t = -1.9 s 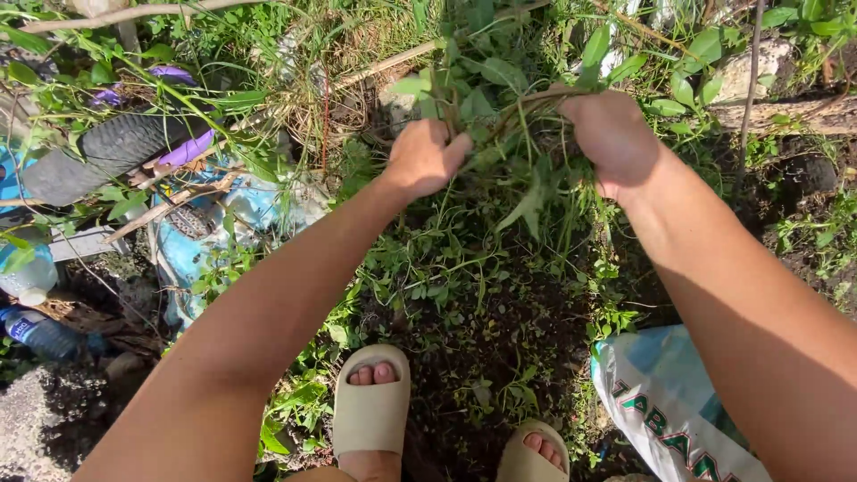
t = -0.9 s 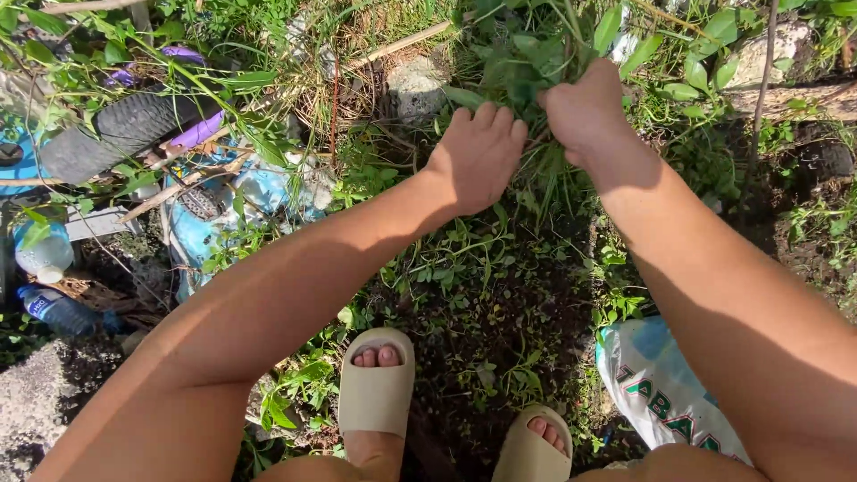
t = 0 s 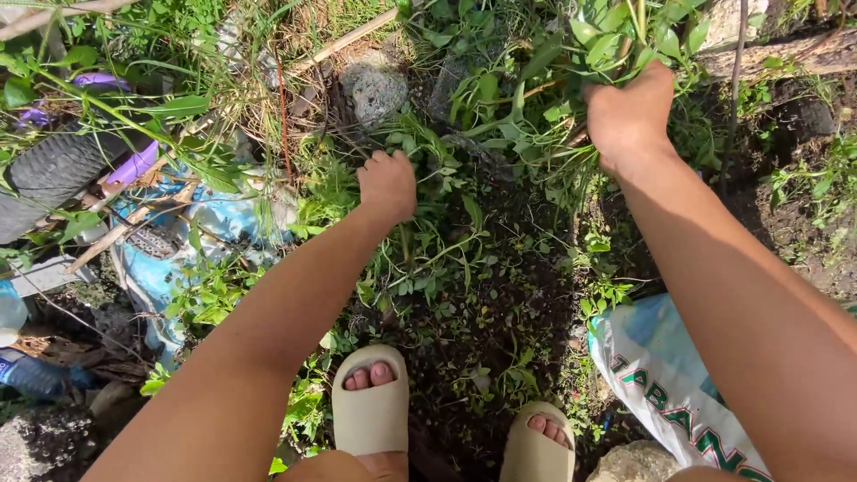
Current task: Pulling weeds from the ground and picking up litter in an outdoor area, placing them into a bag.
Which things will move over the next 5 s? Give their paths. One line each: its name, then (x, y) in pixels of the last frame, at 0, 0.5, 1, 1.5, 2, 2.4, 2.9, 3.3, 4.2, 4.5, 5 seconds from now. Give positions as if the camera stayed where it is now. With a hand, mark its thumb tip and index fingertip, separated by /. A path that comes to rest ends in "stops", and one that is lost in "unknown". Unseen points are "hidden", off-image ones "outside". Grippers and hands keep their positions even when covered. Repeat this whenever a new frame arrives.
large bunch of leafy weeds: (596, 67) (555, 73) (591, 33) (587, 51) (525, 43) (609, 35) (573, 25) (492, 58) (514, 60) (564, 50) (502, 72)
left hand: (403, 200)/(388, 167) (340, 121)/(345, 106) (518, 10)/outside (639, 23)/(626, 27) outside/(447, 27) (478, 109)/outside (488, 109)/(502, 77) (452, 73)/(457, 54) unknown
right hand: (583, 86)/(598, 65) (558, 86)/(569, 73) (573, 84)/(583, 62) (536, 108)/(552, 59) (597, 2)/outside (618, 23)/(592, 4) (609, 42)/(599, 6) (515, 108)/(511, 68) (562, 6)/(584, 11) outside/(598, 6) (501, 129)/(510, 102)

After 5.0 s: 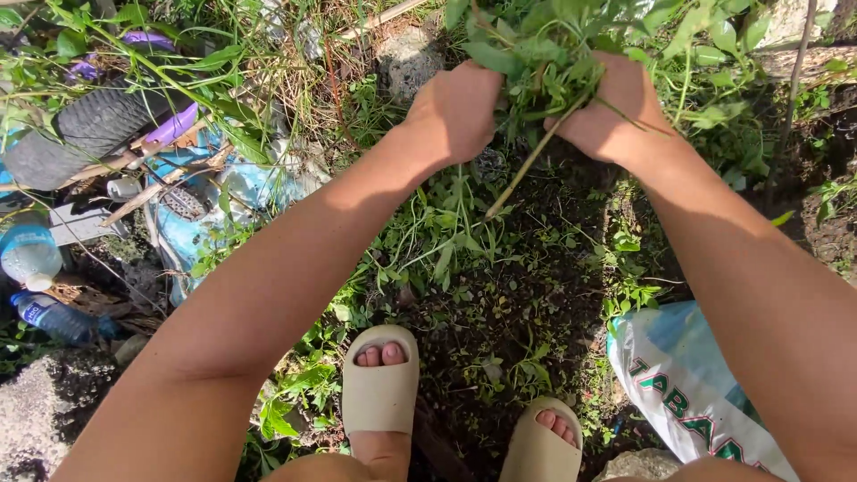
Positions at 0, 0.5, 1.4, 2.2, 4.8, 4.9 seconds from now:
large bunch of leafy weeds: (556, 54) (562, 60) (660, 59) (648, 62) (702, 63) (704, 64)
left hand: (477, 110)/(489, 91) (519, 123)/(514, 119) (467, 157)/(481, 97) (458, 220)/(439, 189) unknown
right hand: (547, 115)/(561, 86) (543, 108)/(531, 75) (651, 63)/(726, 64) (618, 79)/(681, 68) (652, 80)/(725, 84) (651, 81)/(724, 82)

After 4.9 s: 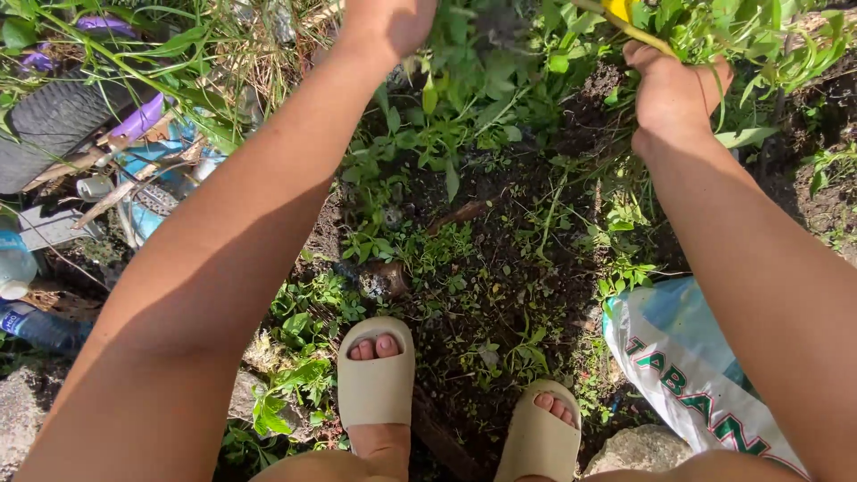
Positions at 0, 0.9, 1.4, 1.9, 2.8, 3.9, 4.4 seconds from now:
large bunch of leafy weeds: (690, 33) (575, 39) (555, 29) (572, 58) hidden outside outside
printed white and green sack: (676, 368) (676, 368) (676, 368) (676, 368) (676, 368) (704, 429) (704, 427)
left hand: (411, 29)/outside (399, 83)/(420, 54) (492, 26)/outside (555, 104)/(530, 111) unknown

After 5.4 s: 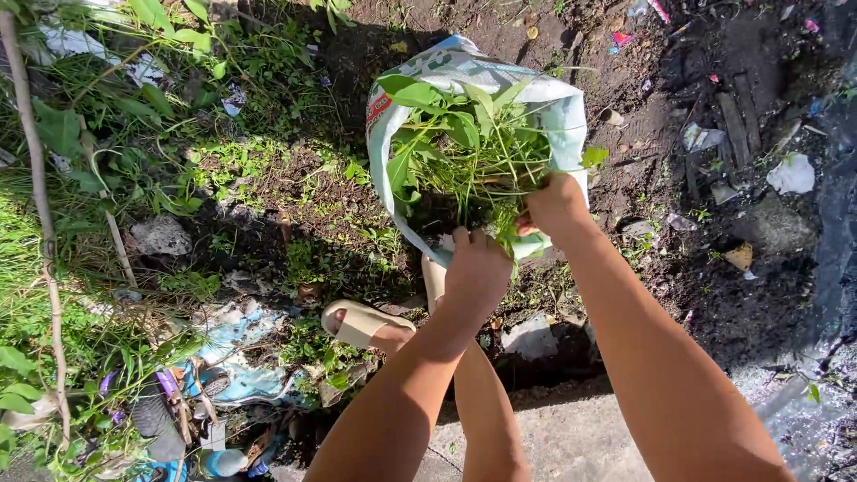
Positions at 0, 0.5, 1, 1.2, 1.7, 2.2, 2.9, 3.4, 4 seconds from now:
large bunch of leafy weeds: (475, 154) (490, 134) (481, 146) (481, 146) hidden hidden hidden hidden hidden
printed white and green sack: (475, 147) (488, 134) (411, 169) stops
bunch of small-leaved weeds: hidden hidden hidden hidden (309, 259) (299, 264) (286, 264) (300, 253) hidden
left hand: (494, 264)/(487, 254) (467, 259)/(469, 243) (181, 283)/(173, 276) (178, 296)/(171, 292) (258, 297)/(252, 291) (270, 315)/(262, 311) (280, 297)/(273, 293) stops
right hand: (529, 202)/(526, 207) (553, 188)/(561, 176) (279, 207)/(268, 187) (259, 248)/(245, 236) (313, 273)/(285, 255) (288, 255)/(286, 259) (322, 265)/(302, 293) (313, 260)/(299, 253) (317, 272)/(301, 257)

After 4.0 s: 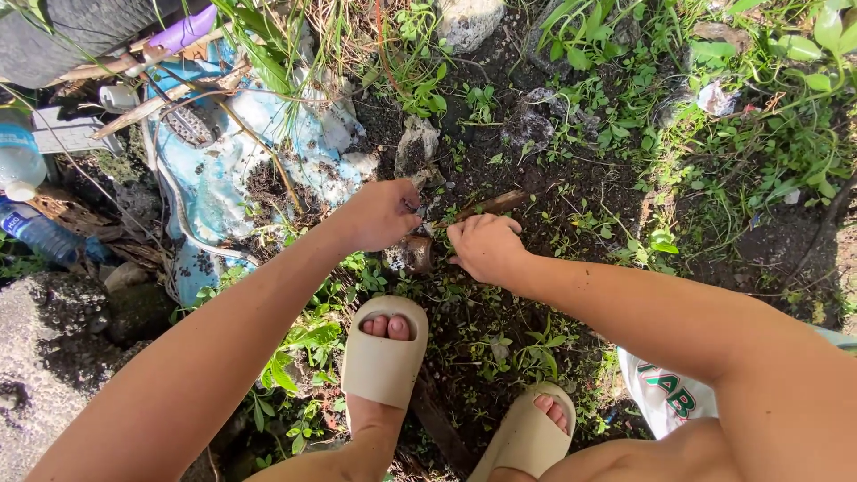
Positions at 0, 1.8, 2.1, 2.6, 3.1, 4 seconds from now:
bunch of small-leaved weeds: hidden hidden (629, 55) (620, 91) (617, 95) (626, 94)
left hand: (416, 223)/(411, 207) (474, 167)/(477, 168) (480, 147)/(489, 135) (401, 144)/(375, 130) (409, 98)/(419, 83) (515, 192)/(519, 179)

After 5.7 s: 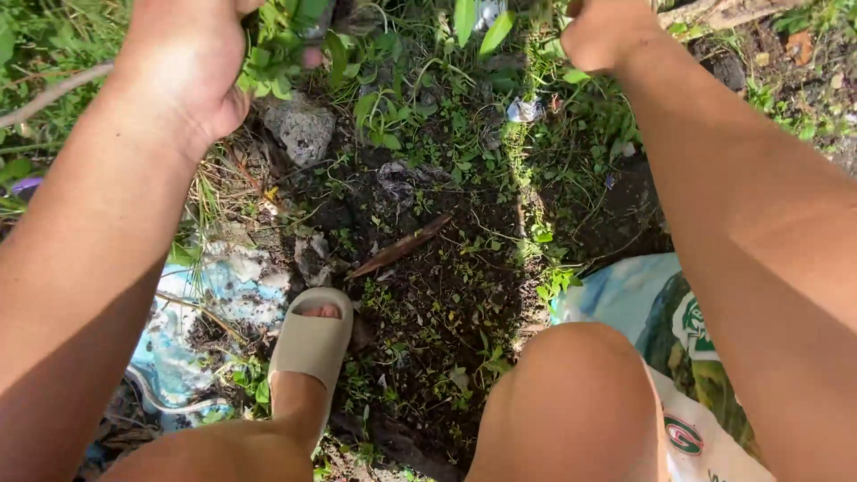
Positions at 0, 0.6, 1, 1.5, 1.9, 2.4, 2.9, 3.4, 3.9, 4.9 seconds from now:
bunch of small-leaved weeds: hidden (414, 86) (415, 93) (375, 145) (397, 143) (386, 157) (377, 165) (378, 165) (381, 173) (355, 180)
small tuft of green weeds: hidden hidden (541, 234) (541, 249) (545, 236) (564, 219) (560, 217) (537, 268) (529, 299) (484, 231)
right hand: (581, 42)/(574, 26) (645, 211)/(644, 199) (561, 291)/(556, 255) (549, 282)/(554, 276) (581, 248)/(577, 248) (534, 228)/(558, 235) (572, 227)/(577, 233) (542, 278)/(548, 289) (535, 311)/(542, 312) (455, 241)/(487, 268)

